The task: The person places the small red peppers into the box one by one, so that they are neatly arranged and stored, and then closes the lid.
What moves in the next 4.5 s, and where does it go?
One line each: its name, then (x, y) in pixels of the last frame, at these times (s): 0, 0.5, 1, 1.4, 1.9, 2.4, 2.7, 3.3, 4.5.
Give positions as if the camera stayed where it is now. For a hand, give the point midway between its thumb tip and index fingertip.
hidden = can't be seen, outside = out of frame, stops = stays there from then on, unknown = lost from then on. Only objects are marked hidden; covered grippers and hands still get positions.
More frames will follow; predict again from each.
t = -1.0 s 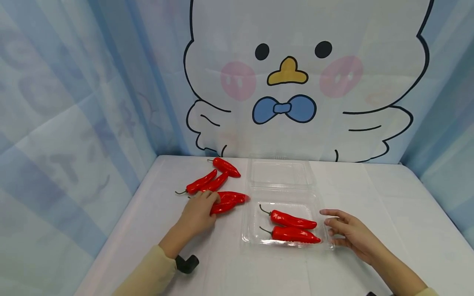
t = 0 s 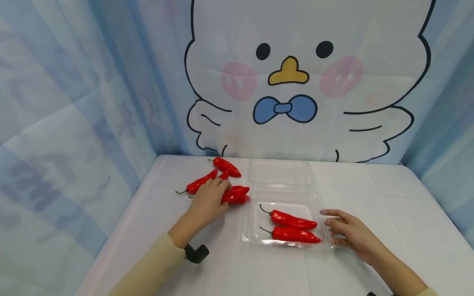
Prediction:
small red pepper: (232, 195) (240, 196) (249, 196) (255, 197) (262, 198) (269, 199) (275, 199) (286, 203) (290, 208)
left hand: (231, 199) (240, 198) (250, 199) (255, 199) (263, 200) (269, 201) (275, 201) (286, 203) (293, 207)

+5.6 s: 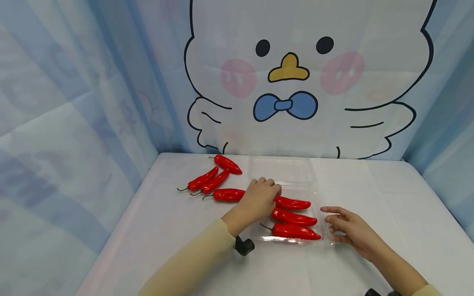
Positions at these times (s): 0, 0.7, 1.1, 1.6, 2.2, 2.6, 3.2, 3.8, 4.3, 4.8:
left hand: (278, 199) (259, 195) (246, 193) (233, 197) (231, 197) (231, 197) (229, 198) stops

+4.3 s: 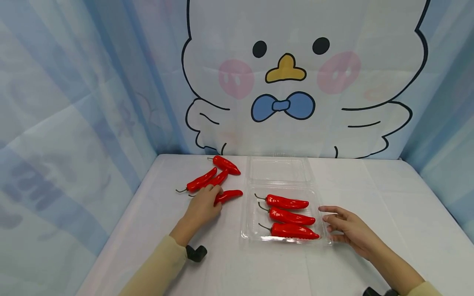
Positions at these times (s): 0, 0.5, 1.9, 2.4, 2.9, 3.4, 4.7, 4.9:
small red pepper: (224, 197) (224, 195) (228, 187) (234, 188) (240, 188) (247, 190) (267, 200) (273, 202)
left hand: (225, 201) (224, 198) (227, 187) (233, 190) (239, 191) (245, 192) (264, 199) (270, 202)

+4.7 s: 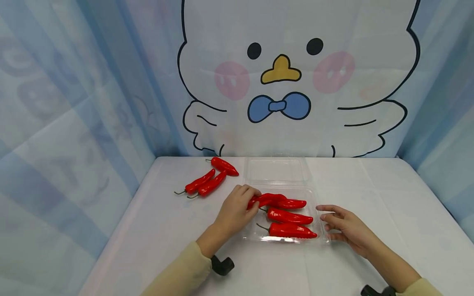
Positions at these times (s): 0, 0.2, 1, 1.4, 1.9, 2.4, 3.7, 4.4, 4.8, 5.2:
small red pepper: (264, 200) (270, 202) (292, 216) (296, 220) (295, 229) stops
left hand: (262, 199) (268, 202) (288, 212) (292, 217) (292, 229) (293, 232) (271, 207) (252, 197) (242, 193) (228, 186)

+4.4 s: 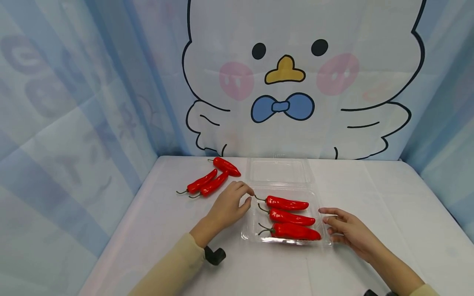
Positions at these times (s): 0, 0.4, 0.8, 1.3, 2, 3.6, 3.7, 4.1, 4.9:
small red pepper: (214, 184) (214, 184) (214, 184) (214, 184) (217, 185) (220, 183) (221, 182) (228, 183) (241, 186)
left hand: (254, 197) (244, 193) (230, 186) (214, 183) (215, 187) (218, 186) (220, 185) (227, 186) (238, 191)

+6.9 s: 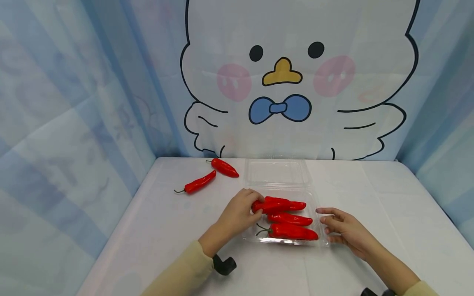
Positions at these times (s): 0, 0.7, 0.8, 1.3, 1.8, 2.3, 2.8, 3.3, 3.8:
small red pepper: (273, 205) (285, 213) (286, 215) (293, 217) stops
left hand: (265, 207) (276, 211) (277, 213) (281, 215) (281, 215) (278, 212) (267, 204) (252, 200) (232, 196)

